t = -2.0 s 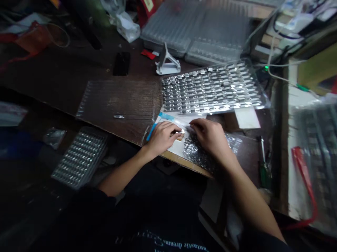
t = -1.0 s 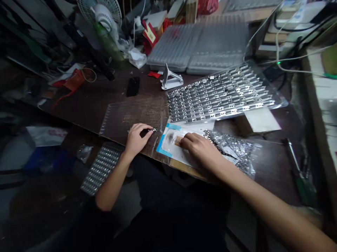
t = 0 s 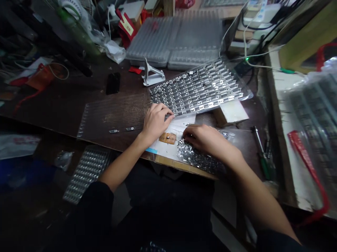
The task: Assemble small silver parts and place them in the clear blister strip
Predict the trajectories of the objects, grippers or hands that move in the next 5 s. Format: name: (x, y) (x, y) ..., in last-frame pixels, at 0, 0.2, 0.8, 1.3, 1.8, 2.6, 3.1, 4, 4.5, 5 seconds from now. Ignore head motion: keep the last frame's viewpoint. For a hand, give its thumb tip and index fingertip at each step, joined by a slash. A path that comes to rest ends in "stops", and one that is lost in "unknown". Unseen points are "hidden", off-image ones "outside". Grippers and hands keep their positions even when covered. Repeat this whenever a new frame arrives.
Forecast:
silver metal clip: (168, 115) (167, 115) (161, 133) (166, 137) (159, 133) (170, 136) (172, 136) (136, 126) (128, 129) (129, 129)
left hand: (173, 115)/(173, 114) (168, 116)/(170, 116) (161, 133)/(163, 131) (165, 137)/(166, 136) (160, 133)/(161, 133) (171, 137)/(172, 135) (172, 137)/(171, 137) (135, 126)/(137, 125) (131, 126)/(133, 123) (180, 115)/(180, 114)
right hand: (187, 137)/(185, 138) (187, 139)/(183, 140) (179, 144)/(179, 141) (181, 137)/(178, 138) (172, 135)/(168, 136) (179, 144)/(179, 145) (186, 131)/(182, 131) (169, 139)/(166, 140) (176, 151)/(176, 149) (179, 147)/(176, 149)

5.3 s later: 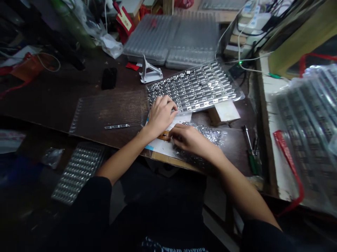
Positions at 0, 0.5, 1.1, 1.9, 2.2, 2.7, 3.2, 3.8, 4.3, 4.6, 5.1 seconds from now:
silver metal clip: (174, 110) (155, 128) (162, 135) (153, 133) (154, 130) (167, 133) (168, 133) (170, 134) (167, 134) (167, 134) (140, 129)
left hand: (177, 111)/(176, 110) (158, 129)/(160, 126) (164, 136)/(162, 134) (154, 134)/(155, 129) (156, 130)/(157, 127) (168, 134)/(168, 132) (170, 134)/(168, 134) (171, 135)/(168, 135) (170, 135)/(166, 135) (167, 133)/(164, 134) (140, 130)/(138, 124)
right hand: (176, 138)/(169, 139) (177, 127)/(169, 130) (171, 132)/(166, 135) (165, 136)/(161, 138) (164, 137)/(159, 136) (176, 135)/(174, 136) (178, 130)/(174, 130) (177, 127)/(174, 129) (177, 127)/(173, 129) (179, 125)/(174, 127) (165, 137)/(160, 140)

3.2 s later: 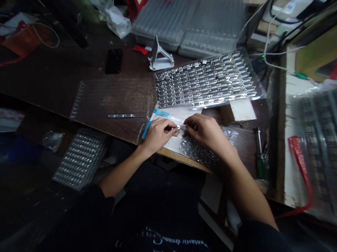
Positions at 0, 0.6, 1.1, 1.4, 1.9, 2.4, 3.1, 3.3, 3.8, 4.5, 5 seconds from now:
silver metal clip: (175, 127) (177, 129) (174, 128) (174, 128) (145, 121) (137, 115) (131, 116) stops
silver metal clip: hidden hidden hidden hidden hidden hidden (195, 100) (188, 100) (168, 128) (168, 129) (163, 126)
left hand: (177, 129)/(176, 129) (178, 130)/(175, 130) (177, 130)/(173, 130) (175, 128)/(172, 128) (147, 122)/(145, 116) (138, 114)/(139, 115) (198, 102)/(197, 102) (190, 102)/(192, 102) (170, 130)/(167, 127) (171, 131)/(169, 129) (164, 128)/(164, 126)
right hand: (187, 126)/(182, 126) (187, 123)/(183, 124) (187, 122)/(182, 124) (189, 121)/(183, 122) (172, 132)/(167, 135) (178, 132)/(174, 129) (191, 131)/(184, 132) (194, 128)/(183, 128) (186, 124)/(178, 126) (180, 126)/(174, 129) (172, 131)/(168, 135)

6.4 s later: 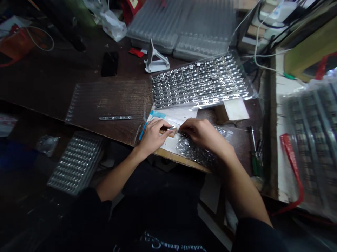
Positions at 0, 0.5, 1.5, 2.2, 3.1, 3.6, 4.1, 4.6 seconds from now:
silver metal clip: (171, 127) (152, 125) (131, 116) hidden (132, 117) stops
silver metal clip: hidden hidden hidden hidden (181, 102) (206, 97) (182, 115) (165, 128)
left hand: (171, 129)/(170, 128) (154, 127)/(153, 118) (131, 115)/(133, 115) (145, 114)/(146, 111) (179, 103)/(183, 101) (202, 101)/(202, 102) unknown
right hand: (186, 129)/(179, 131) (168, 129)/(164, 131) (166, 133)/(164, 133) (168, 131)/(164, 132) (171, 131)/(167, 129) (187, 131)/(184, 132) (184, 129)/(181, 130) (179, 125)/(173, 125)

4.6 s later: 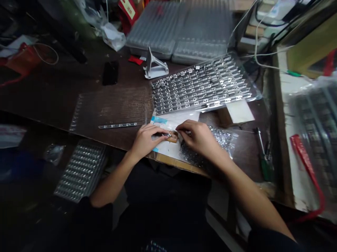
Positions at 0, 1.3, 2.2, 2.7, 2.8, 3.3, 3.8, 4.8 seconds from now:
silver metal clip: (166, 134) (173, 134) (169, 134) (134, 124) (132, 121) (138, 124) (131, 125) (131, 125)
left hand: (168, 137)/(167, 134) (172, 135)/(174, 132) (169, 134)/(170, 132) (134, 125)/(135, 123) (131, 123)/(133, 121) (136, 123)/(138, 123) (166, 112)/(170, 110) (164, 130)/(164, 128)
right hand: (180, 131)/(174, 131) (186, 138)/(186, 136) (183, 132)/(178, 134) (170, 137)/(167, 137) (171, 137)/(169, 137) (170, 139)/(165, 137) (186, 137)/(184, 139) (185, 134)/(181, 135)

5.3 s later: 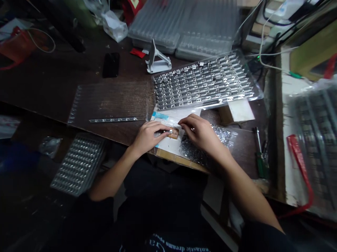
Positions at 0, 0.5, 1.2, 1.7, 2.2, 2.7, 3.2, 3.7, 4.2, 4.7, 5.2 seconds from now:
silver metal clip: (168, 131) (159, 126) (159, 128) (171, 129) (175, 130) (148, 121) (138, 119) stops
silver metal clip: hidden hidden hidden hidden hidden hidden hidden hidden (225, 95) (166, 128) (168, 131)
left hand: (169, 132)/(170, 130) (164, 128)/(165, 127) (163, 129)/(163, 127) (172, 130)/(170, 128) (176, 131)/(174, 132) (151, 121)/(151, 119) (139, 118)/(140, 118) (180, 105)/(182, 104) (226, 97)/(225, 96) (168, 130)/(166, 127) (170, 132)/(169, 130)
right hand: (182, 124)/(178, 126) (186, 128)/(185, 127) (171, 134)/(168, 134) (186, 134)/(185, 135) (188, 125)/(185, 125) (173, 131)/(169, 132) (174, 131)/(172, 128) (186, 130)/(182, 131) (188, 128)/(180, 126) (184, 128)/(176, 128) (182, 129)/(175, 128)

